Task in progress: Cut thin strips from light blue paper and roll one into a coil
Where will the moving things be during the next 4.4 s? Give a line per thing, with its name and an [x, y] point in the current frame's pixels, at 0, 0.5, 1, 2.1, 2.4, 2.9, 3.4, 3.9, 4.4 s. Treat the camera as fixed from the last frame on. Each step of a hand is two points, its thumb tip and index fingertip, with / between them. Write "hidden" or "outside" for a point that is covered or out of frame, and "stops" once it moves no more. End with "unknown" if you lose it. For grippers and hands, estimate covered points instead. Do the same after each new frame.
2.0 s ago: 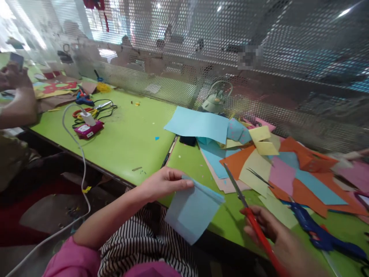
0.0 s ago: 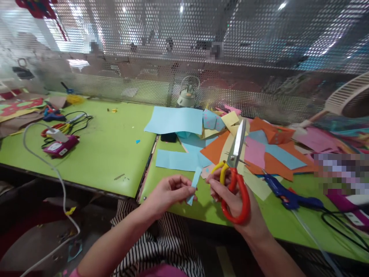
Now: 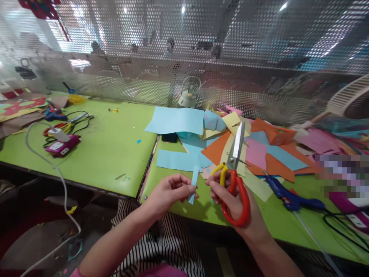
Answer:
red and yellow scissors: [232, 170] [219, 189] [227, 207] [226, 207] [226, 208] [227, 208] [228, 208] [224, 208] [222, 193]
narrow light blue paper strip: [194, 185] [184, 177] [176, 173] [179, 177] [179, 177] [179, 178] [180, 179] [186, 186] [194, 200]
left hand: [199, 185]/[192, 188] [188, 176]/[181, 178] [181, 172]/[175, 177] [183, 176]/[178, 182] [184, 177]/[178, 183] [183, 178]/[178, 183] [184, 179]/[180, 184] [192, 188]/[187, 190] [202, 199]/[196, 201]
right hand: [207, 179]/[211, 180] [203, 199]/[208, 190] [219, 222]/[226, 196] [226, 229]/[223, 201] [225, 229]/[223, 204] [223, 227]/[226, 207] [224, 227]/[229, 211] [223, 231]/[226, 207] [208, 205]/[215, 198]

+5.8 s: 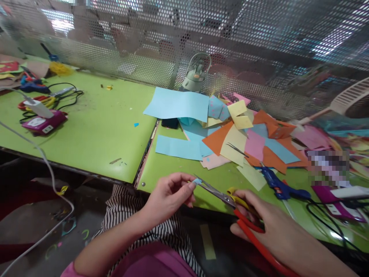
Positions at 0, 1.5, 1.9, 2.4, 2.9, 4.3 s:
red and yellow scissors: [235, 206] [240, 197] [233, 200] [240, 190] [237, 191] [207, 207]
narrow light blue paper strip: [196, 182] [189, 185] [198, 179] [202, 185] [202, 186] [201, 180]
left hand: [200, 182]/[197, 183] [190, 172]/[185, 174] [189, 171]/[183, 174] [192, 182]/[188, 181] [195, 183]/[190, 175] [202, 178]/[192, 178]
right hand: [228, 220]/[228, 199] [230, 208]/[231, 199] [226, 210]/[225, 208] [233, 197]/[220, 191] [213, 189]/[220, 186] [213, 195]/[211, 194]

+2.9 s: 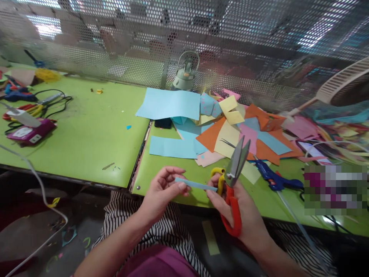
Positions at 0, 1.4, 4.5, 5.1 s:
red and yellow scissors: [229, 187] [201, 205] hidden hidden
narrow light blue paper strip: [196, 185] [194, 178] [180, 171] [180, 172]
left hand: [188, 182]/[184, 175] [194, 176]/[186, 177] [183, 166]/[175, 172] [184, 168]/[176, 174]
right hand: [206, 186]/[213, 183] [207, 192]/[204, 192] unknown

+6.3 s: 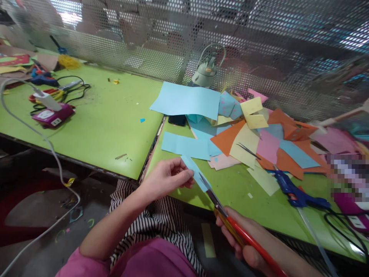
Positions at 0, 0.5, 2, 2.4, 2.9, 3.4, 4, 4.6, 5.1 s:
red and yellow scissors: [225, 215] [225, 215] [226, 218] [225, 218] [224, 218] [225, 218] [224, 217] [224, 215] [230, 201]
narrow light blue paper strip: [196, 173] [197, 173] [202, 180] [201, 182] [199, 183] [202, 190] [204, 192] [205, 191] [179, 171]
left hand: [195, 171]/[188, 175] [196, 171]/[188, 176] [203, 177]/[194, 182] [196, 165]/[187, 169] [195, 167]/[186, 168] [200, 176]/[188, 177] [202, 179]/[190, 179] [200, 177]/[193, 179] [171, 160]/[170, 164]
right hand: [211, 228]/[214, 225] [214, 242]/[217, 228] [218, 245]/[214, 226] [214, 220]/[217, 229] [225, 252]/[220, 231] [211, 226]/[217, 228] [211, 223]/[216, 228] [213, 240]/[218, 226] unknown

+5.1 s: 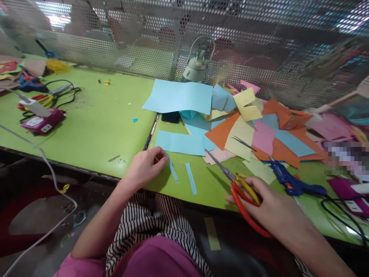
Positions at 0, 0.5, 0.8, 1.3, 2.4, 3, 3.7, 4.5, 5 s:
red and yellow scissors: [226, 194] [232, 182] [238, 193] [230, 187] [223, 206] stops
narrow light blue paper strip: [172, 168] [171, 159] stops
narrow light blue paper strip: [191, 178] [190, 174] [205, 210] [202, 181] [183, 164] [182, 164] [183, 164] [186, 169] [185, 170]
left hand: [165, 158]/[164, 162] [196, 202]/[199, 185] [199, 191]/[201, 192] [215, 195]/[205, 190] [194, 173]/[186, 178] [194, 173]/[186, 178] [197, 174]/[187, 179] [192, 173]/[185, 176] [192, 172]/[184, 176]

